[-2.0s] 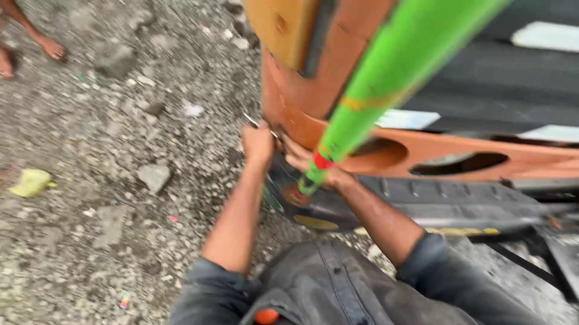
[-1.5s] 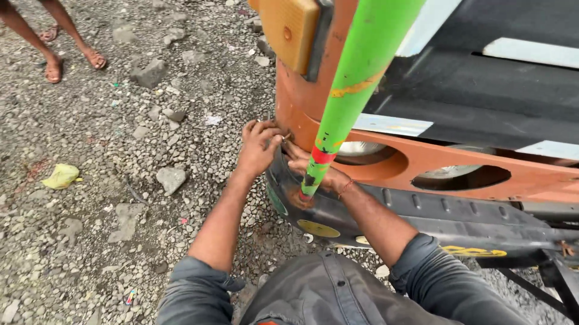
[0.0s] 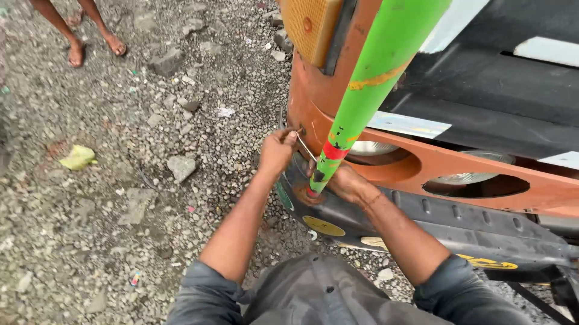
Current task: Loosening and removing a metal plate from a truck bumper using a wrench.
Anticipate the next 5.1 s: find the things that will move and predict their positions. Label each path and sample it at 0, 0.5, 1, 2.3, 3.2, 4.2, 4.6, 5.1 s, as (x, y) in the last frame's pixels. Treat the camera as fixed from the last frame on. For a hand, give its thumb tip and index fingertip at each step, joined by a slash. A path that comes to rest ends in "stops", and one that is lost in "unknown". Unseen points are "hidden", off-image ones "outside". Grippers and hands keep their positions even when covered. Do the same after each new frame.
small silver wrench: (306, 147) (320, 146) (301, 142) (320, 145) (300, 142) (321, 143) (301, 140) (292, 148)
left hand: (297, 133)/(298, 132) (309, 144)/(308, 129) (293, 130)/(304, 144) (309, 150)/(307, 132) (298, 144)/(297, 138) (305, 147)/(307, 132) (293, 135)/(302, 141) (297, 162)/(305, 168)
right hand: (311, 162)/(304, 167) (328, 140)/(322, 134) (323, 172)/(320, 155) (327, 159)/(321, 145) (293, 167)/(291, 139) (336, 151)/(322, 138) (318, 161)/(312, 145) (312, 159)/(302, 146)

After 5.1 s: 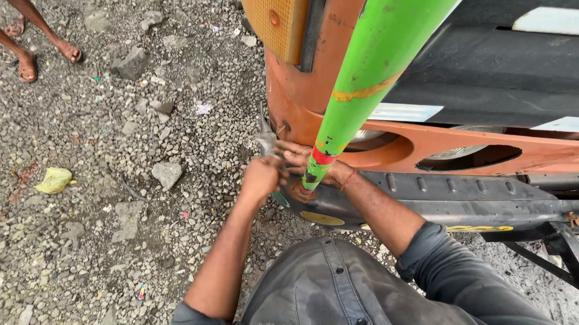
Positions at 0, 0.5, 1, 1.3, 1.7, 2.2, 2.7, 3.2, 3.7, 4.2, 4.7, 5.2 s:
small silver wrench: (268, 144) (307, 169) (345, 193) (353, 189) (353, 188) (353, 189) (352, 188) (352, 187) (387, 185) (411, 172) stops
small rusty nut with washer: (284, 127) (284, 127) (279, 125) (280, 125) (279, 127) (275, 131) (271, 130) (301, 146) (329, 160) (356, 174) (367, 170) (364, 162)
left hand: (275, 158)/(285, 163) (277, 154)/(269, 148) (273, 126)/(270, 134) (269, 127)/(273, 133) (266, 130)/(275, 138) (283, 131)/(276, 123) (281, 132)/(274, 128) (264, 185)/(266, 185) (330, 207)/(337, 207) (348, 161)/(357, 168) (358, 149)/(353, 169) (345, 147)/(337, 149)
right hand: (289, 153)/(279, 141) (319, 170)/(314, 164) (352, 195)/(353, 189) (357, 193)/(355, 185) (358, 192)/(358, 186) (357, 192)/(358, 187) (357, 192)/(359, 187) (357, 193)/(357, 187) (393, 194)/(390, 186) (354, 180)/(354, 168) (364, 173)/(364, 165) (396, 166)/(399, 155)

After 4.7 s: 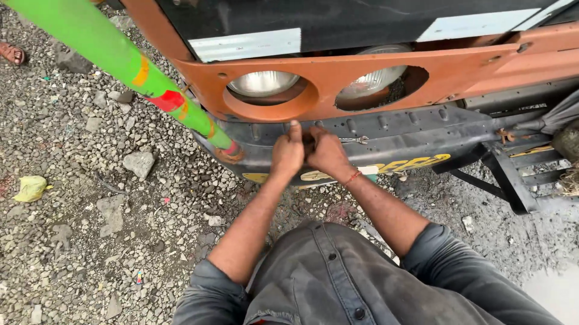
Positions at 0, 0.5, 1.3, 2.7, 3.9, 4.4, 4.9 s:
orange metal plate with two round holes: (327, 87) (327, 87) (338, 87) (331, 94) (330, 87) (344, 147) (365, 237)
small rusty nut with washer: (308, 141) (285, 130) stops
left hand: (295, 121)/(300, 140) (277, 122)/(274, 124) (215, 138)/(214, 137) (191, 65)/(204, 59) (177, 67)/(197, 67) (166, 52)/(193, 61) (206, 214)/(222, 188)
right hand: (307, 144)/(307, 136) (336, 132)/(338, 120) (441, 94)/(502, 67) (453, 97)/(518, 65) (453, 85)/(544, 47) unknown

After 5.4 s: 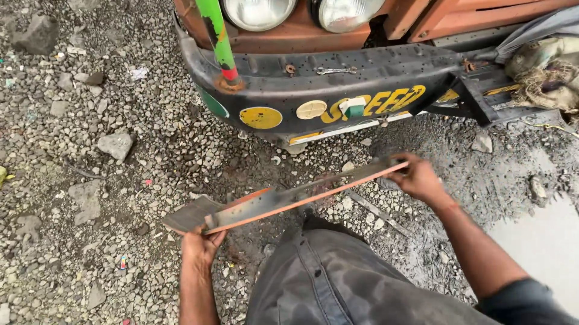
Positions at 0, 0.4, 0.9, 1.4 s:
orange metal plate with two round holes: (299, 199) (276, 213) (276, 186) (284, 149)
left hand: (200, 224)/(208, 220) (202, 240)/(210, 238) (233, 261)/(234, 262) (224, 242)/(222, 244)
right hand: (384, 177)/(394, 154) (340, 188)/(336, 175) (323, 179)/(316, 175) (334, 148)/(339, 139)

